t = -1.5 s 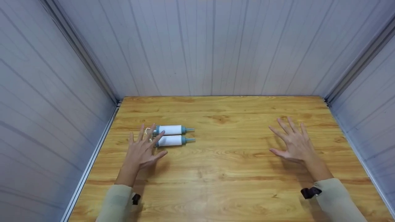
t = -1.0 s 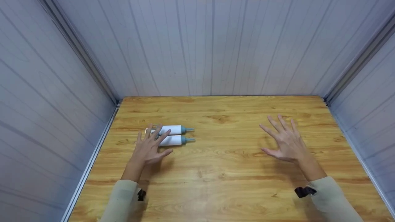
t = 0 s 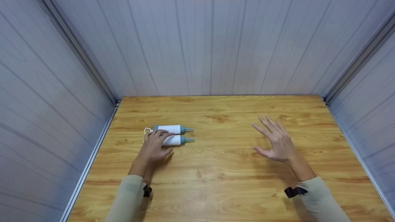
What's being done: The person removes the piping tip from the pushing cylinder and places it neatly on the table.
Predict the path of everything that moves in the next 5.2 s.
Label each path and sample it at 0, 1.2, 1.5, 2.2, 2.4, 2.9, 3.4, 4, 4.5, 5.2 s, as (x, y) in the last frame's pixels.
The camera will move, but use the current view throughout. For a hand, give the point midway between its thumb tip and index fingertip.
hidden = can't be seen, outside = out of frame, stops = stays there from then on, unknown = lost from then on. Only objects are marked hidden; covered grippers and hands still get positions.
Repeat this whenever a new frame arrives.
white piping cylinder with plunger: (171, 141) (171, 141) (171, 140) (173, 139) (175, 137) (181, 136) (188, 137) (196, 137) (203, 136) (211, 143)
blue piping tip with collar: (187, 140) (188, 140) (189, 139) (190, 137) (191, 136) (199, 134) (207, 135) (217, 134) (225, 135) (234, 142)
left hand: (172, 140) (170, 140) (170, 139) (171, 138) (173, 137) (181, 136) (188, 138) (197, 137) (205, 137) (212, 144)
right hand: (251, 134) (248, 134) (250, 134) (253, 135) (253, 135) (247, 136) (244, 135) (238, 137) (231, 137) (227, 143)

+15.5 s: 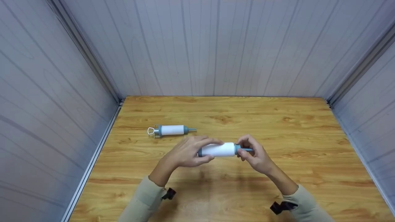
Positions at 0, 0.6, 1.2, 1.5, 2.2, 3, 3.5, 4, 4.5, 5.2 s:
white piping cylinder with plunger: (217, 150) (217, 149) (217, 150) (217, 149) (218, 150) (218, 149) (219, 149) (219, 149) (217, 148) (210, 142)
left hand: (216, 149) (215, 148) (216, 149) (216, 149) (216, 148) (216, 148) (217, 148) (217, 148) (215, 147) (209, 142)

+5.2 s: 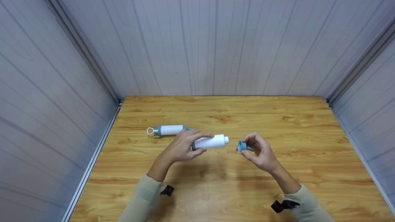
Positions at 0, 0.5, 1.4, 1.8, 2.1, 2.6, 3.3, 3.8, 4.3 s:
white piping cylinder with plunger: (209, 142) (204, 143) (198, 150) (197, 150) (196, 150) (197, 151) (190, 152) stops
left hand: (208, 142) (201, 143) (193, 149) (191, 150) (190, 150) (191, 150) (193, 144) (199, 138) (210, 137)

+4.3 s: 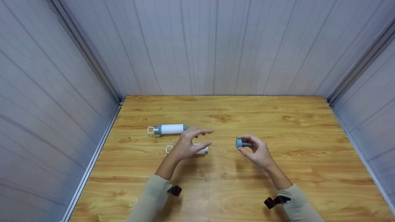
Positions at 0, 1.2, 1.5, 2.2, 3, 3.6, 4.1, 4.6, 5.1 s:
blue piping tip with collar: (242, 144) (233, 143) (232, 143) (230, 143) (226, 143) stops
left hand: (210, 136) (224, 141) stops
right hand: (237, 143) (227, 143) (226, 143) (230, 141) (231, 144) (231, 144) (230, 144) (229, 143) (227, 143)

